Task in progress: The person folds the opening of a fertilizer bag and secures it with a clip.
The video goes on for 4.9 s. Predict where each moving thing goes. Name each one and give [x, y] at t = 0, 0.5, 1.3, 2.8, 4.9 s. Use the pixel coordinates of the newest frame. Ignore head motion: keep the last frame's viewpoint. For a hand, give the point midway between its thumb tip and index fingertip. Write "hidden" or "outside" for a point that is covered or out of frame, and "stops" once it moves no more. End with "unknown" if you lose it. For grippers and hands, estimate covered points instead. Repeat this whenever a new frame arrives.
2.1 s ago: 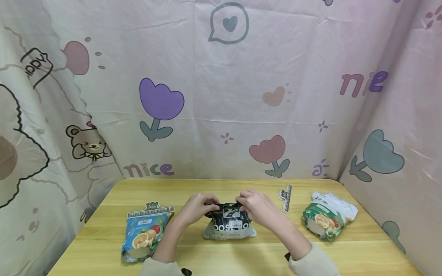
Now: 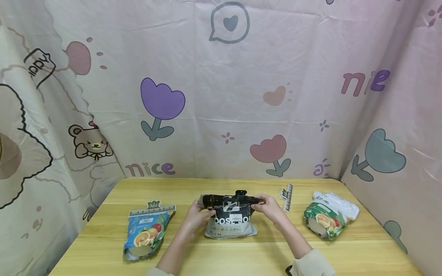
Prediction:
left hand: [206, 210] [206, 211] [210, 215] [219, 221] [310, 221]
right hand: [248, 206] [244, 212] [246, 215] [251, 218] unknown

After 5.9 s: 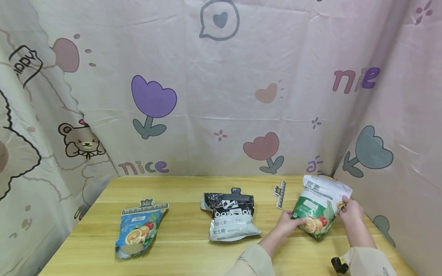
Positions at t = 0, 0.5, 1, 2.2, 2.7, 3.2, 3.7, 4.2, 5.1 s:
green and white fertilizer bag: [320, 205] [315, 205] [313, 211] [315, 215] [315, 214] [314, 214] [310, 216] [311, 219] [313, 219]
left hand: [298, 219] [298, 221] [300, 220] [309, 205] [307, 207] [305, 204] [306, 205] [308, 205] [310, 210]

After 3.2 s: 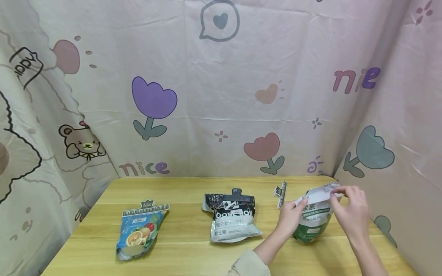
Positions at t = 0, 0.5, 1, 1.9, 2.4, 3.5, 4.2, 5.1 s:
right hand: [332, 195] [312, 205] [312, 206] [314, 210] [314, 209] [323, 208] [332, 204] [321, 206]

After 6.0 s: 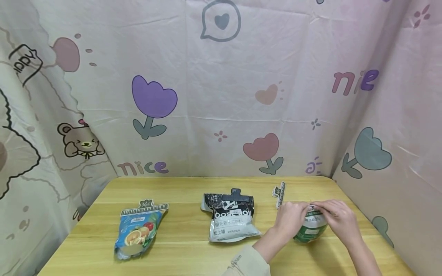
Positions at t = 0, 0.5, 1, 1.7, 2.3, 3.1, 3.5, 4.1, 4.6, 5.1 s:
green and white fertilizer bag: [313, 222] [314, 221] [313, 221] [313, 221] [313, 221] [311, 221] [311, 221] [310, 222] [305, 222] [299, 221]
left hand: [308, 208] [309, 209] [308, 209] [307, 210] [307, 210] [306, 211] [306, 211] [305, 211] [299, 210] [293, 210]
right hand: [315, 209] [323, 208] [324, 208] [329, 207] [329, 205] [320, 207] [325, 207] [325, 210] [321, 209] [314, 208]

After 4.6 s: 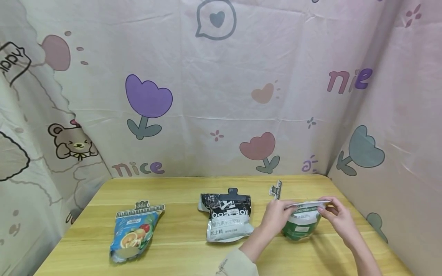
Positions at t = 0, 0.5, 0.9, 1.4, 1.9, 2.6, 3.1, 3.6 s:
green and white fertilizer bag: [302, 220] [297, 219] [291, 219] [285, 219] [279, 219] stops
left hand: [296, 209] [290, 208] [285, 208] [278, 207] [270, 206] [269, 204] stops
right hand: [317, 207] [311, 206] [306, 206] [299, 204] [292, 205] [290, 204] [291, 201] [300, 184]

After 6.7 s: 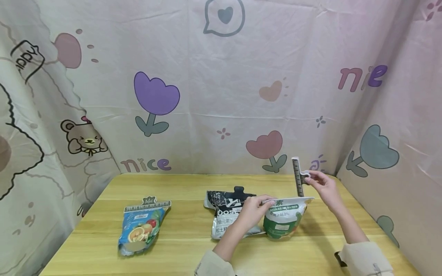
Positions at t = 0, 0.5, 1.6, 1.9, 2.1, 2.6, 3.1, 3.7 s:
silver piano-key clip: [299, 177] [309, 169] [292, 186] [288, 188] [286, 190] [282, 196] [280, 200] [279, 201]
right hand: [304, 178] [315, 167] [298, 184] [295, 189] [294, 191] [291, 196] [287, 199] [284, 201]

